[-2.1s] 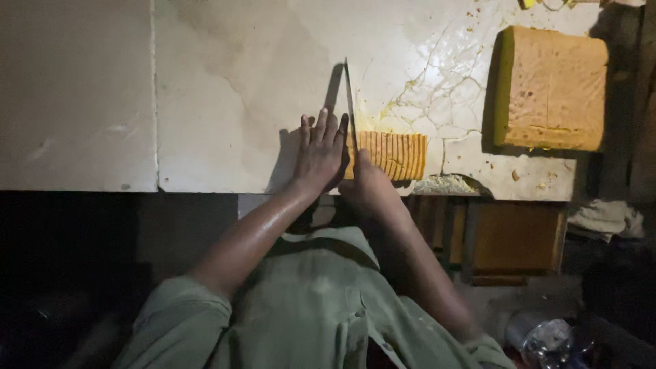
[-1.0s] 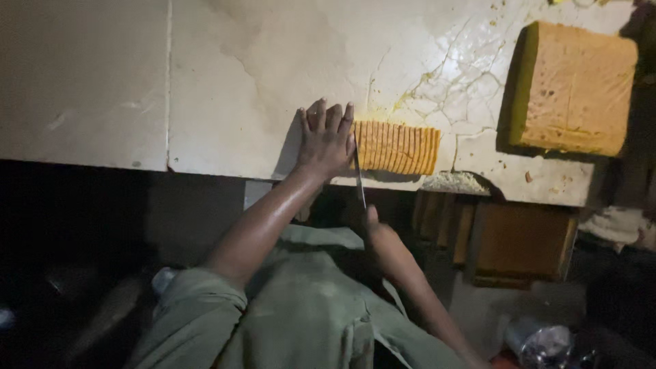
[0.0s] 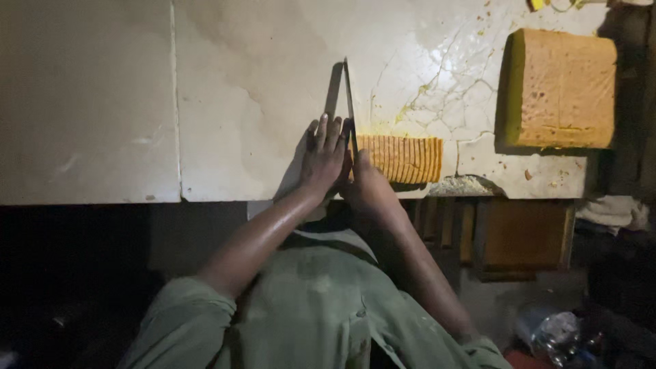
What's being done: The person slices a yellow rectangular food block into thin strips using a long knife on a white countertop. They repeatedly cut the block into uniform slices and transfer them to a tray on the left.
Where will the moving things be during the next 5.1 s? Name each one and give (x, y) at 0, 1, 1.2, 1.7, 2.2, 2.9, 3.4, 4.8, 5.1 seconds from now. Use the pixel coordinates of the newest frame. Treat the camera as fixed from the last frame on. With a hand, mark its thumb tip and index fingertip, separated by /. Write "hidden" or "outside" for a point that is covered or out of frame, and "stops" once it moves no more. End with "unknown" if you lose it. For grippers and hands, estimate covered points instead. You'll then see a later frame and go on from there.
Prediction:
long knife: (351, 111) (348, 165) (344, 118) (342, 149) (348, 191) (339, 170) (341, 192) (337, 131) (426, 127)
orange-crusted yellow cake loaf: (387, 159) (388, 161) (385, 159) (387, 160) (389, 161) (387, 160) (387, 160) (379, 161) (369, 158)
left hand: (346, 152)/(346, 120) (344, 155)/(338, 120) (341, 153)/(338, 120) (341, 155)/(333, 120) (337, 158)/(332, 124) (333, 157)/(327, 121) (328, 158)/(324, 124) (309, 150)/(298, 132) (305, 158)/(299, 138)
right hand: (353, 184)/(362, 173) (351, 235)/(363, 204) (346, 194)/(357, 169) (346, 222)/(356, 188) (349, 242)/(352, 219) (346, 211)/(342, 230) (326, 261)/(346, 223) (325, 212)/(336, 193) (403, 202)/(415, 188)

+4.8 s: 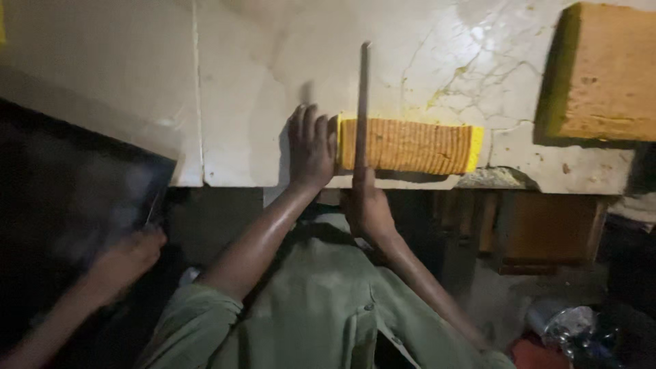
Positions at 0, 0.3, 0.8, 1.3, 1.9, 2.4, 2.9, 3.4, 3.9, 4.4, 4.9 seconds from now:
long knife: (363, 113) (462, 111) (478, 82) (415, 15) outside outside (572, 156) (610, 127) (513, 83) (473, 130) (452, 137)
orange-crusted yellow cake loaf: (406, 146) (396, 142) (394, 147) (340, 67) outside hidden hidden hidden hidden hidden hidden
orange-crusted yellow cake loaf: (587, 72) (587, 72) (587, 72) (587, 72) (587, 72) (587, 72) (587, 72) (584, 79) (448, 131) (419, 133) (398, 146)
thin yellow cake end slice: (475, 149) (475, 148) (507, 31) outside outside outside outside outside hidden hidden hidden
left hand: (334, 133)/(323, 113) (329, 141)/(324, 119) (388, 156)/(380, 98) (296, 91)/(265, 52) (285, 82)/(247, 44) (304, 113)/(283, 84) (477, 184)/(496, 158) (601, 17)/outside (402, 96)/(393, 71) (438, 164)/(468, 106) (446, 154)/(453, 113)
right hand: (347, 197)/(360, 178) (431, 191)/(444, 176) (458, 156)/(471, 138) (397, 90)/(403, 74) (279, 18)/outside (568, 68)/(573, 68) (531, 204)/(530, 207) (559, 165)/(561, 160) (495, 164)/(495, 150) (459, 191)/(471, 173) (438, 202)/(452, 186)

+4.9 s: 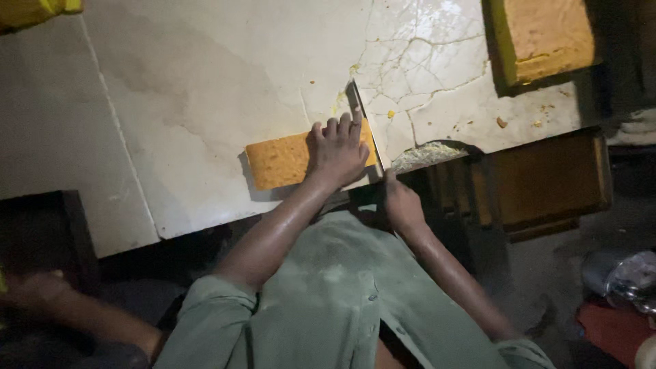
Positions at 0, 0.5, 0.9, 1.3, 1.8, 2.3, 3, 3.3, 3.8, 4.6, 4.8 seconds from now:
long knife: (369, 128) (366, 121) (366, 135) (398, 166) (352, 97) (364, 132) (382, 176) (360, 131) (371, 161) (358, 134) (346, 105)
thin yellow cake end slice: hidden hidden (377, 134) (393, 45) outside stops
left hand: (365, 146)/(355, 108) (366, 147)/(355, 112) (366, 151)/(357, 117) (353, 92)/(347, 66) (358, 138)/(348, 108) (359, 142)/(346, 115) (359, 140)/(348, 118) (356, 141)/(345, 115) (356, 143)/(342, 113) (354, 143)/(340, 113) (348, 141)/(334, 119)
right hand: (379, 193)/(386, 174) (388, 196)/(388, 181) (379, 199)/(384, 185) (401, 223)/(410, 214) (368, 164)/(375, 144) (383, 198)/(384, 177) (401, 239)/(402, 212) (374, 194)/(379, 173) (386, 233)/(394, 200) (377, 194)/(378, 172) (364, 180)/(369, 164)

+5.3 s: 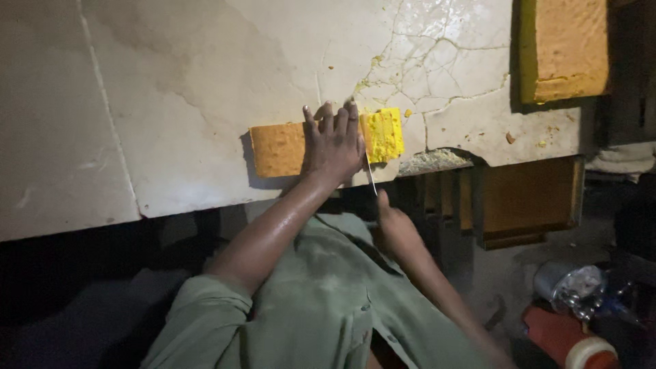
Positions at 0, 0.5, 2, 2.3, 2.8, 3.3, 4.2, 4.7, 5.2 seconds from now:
long knife: (367, 159) (356, 112) (356, 145) (349, 136) (361, 176) (336, 108) (353, 174) (331, 134) (322, 94)
left hand: (359, 138)/(348, 105) (356, 135)/(346, 101) (345, 138)/(335, 105) (344, 137)/(332, 103) (342, 139)/(331, 105) (339, 137)/(328, 102) (333, 139)/(323, 105) (328, 139)/(318, 103) (322, 133)/(316, 98)
right hand: (379, 227)/(383, 191) (357, 189)/(370, 164) (358, 231)/(374, 179) (362, 209)/(367, 175) (365, 256)/(374, 212) (334, 194)/(354, 162) (364, 245)/(367, 202) (338, 213)/(350, 179) (332, 176)/(341, 149)

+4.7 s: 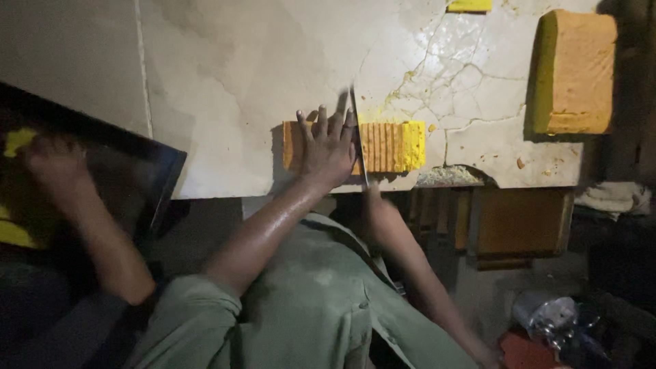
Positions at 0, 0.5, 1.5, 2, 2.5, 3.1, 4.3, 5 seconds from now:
long knife: (360, 139) (353, 101) (359, 181) (343, 123) (341, 110) (339, 133) (340, 170) (333, 177)
left hand: (353, 144)/(349, 109) (346, 138)/(345, 105) (344, 147)/(337, 114) (341, 144)/(336, 109) (336, 141)/(331, 107) (334, 142)/(328, 108) (329, 144)/(324, 110) (324, 143)/(318, 109)
right hand: (358, 216)/(372, 185) (351, 181)/(362, 156) (353, 257)/(366, 204) (340, 200)/(356, 167) (338, 189)/(353, 162) (341, 200)/(349, 191) (342, 249)/(353, 210) (326, 252)/(342, 202)

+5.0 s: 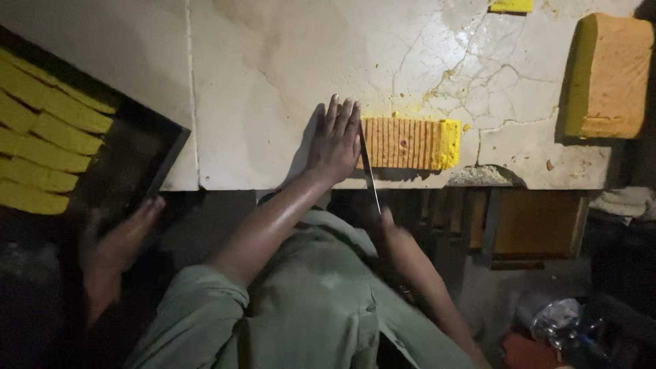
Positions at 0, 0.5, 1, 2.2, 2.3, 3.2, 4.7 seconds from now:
long knife: (369, 172) (356, 94) (355, 113) (347, 142) (348, 118) (332, 98) (449, 84)
left hand: (358, 138)/(355, 104) (354, 133)/(349, 101) (350, 133)/(349, 97) (342, 137)/(337, 99) (341, 136)/(339, 99) (332, 134)/(325, 98) (360, 176)/(338, 124)
right hand: (362, 246)/(377, 197) (374, 154)/(357, 171) (356, 192)/(368, 168) (350, 198)/(359, 208) (342, 184)/(353, 186) (319, 177)/(337, 152) (443, 152)/(451, 142)

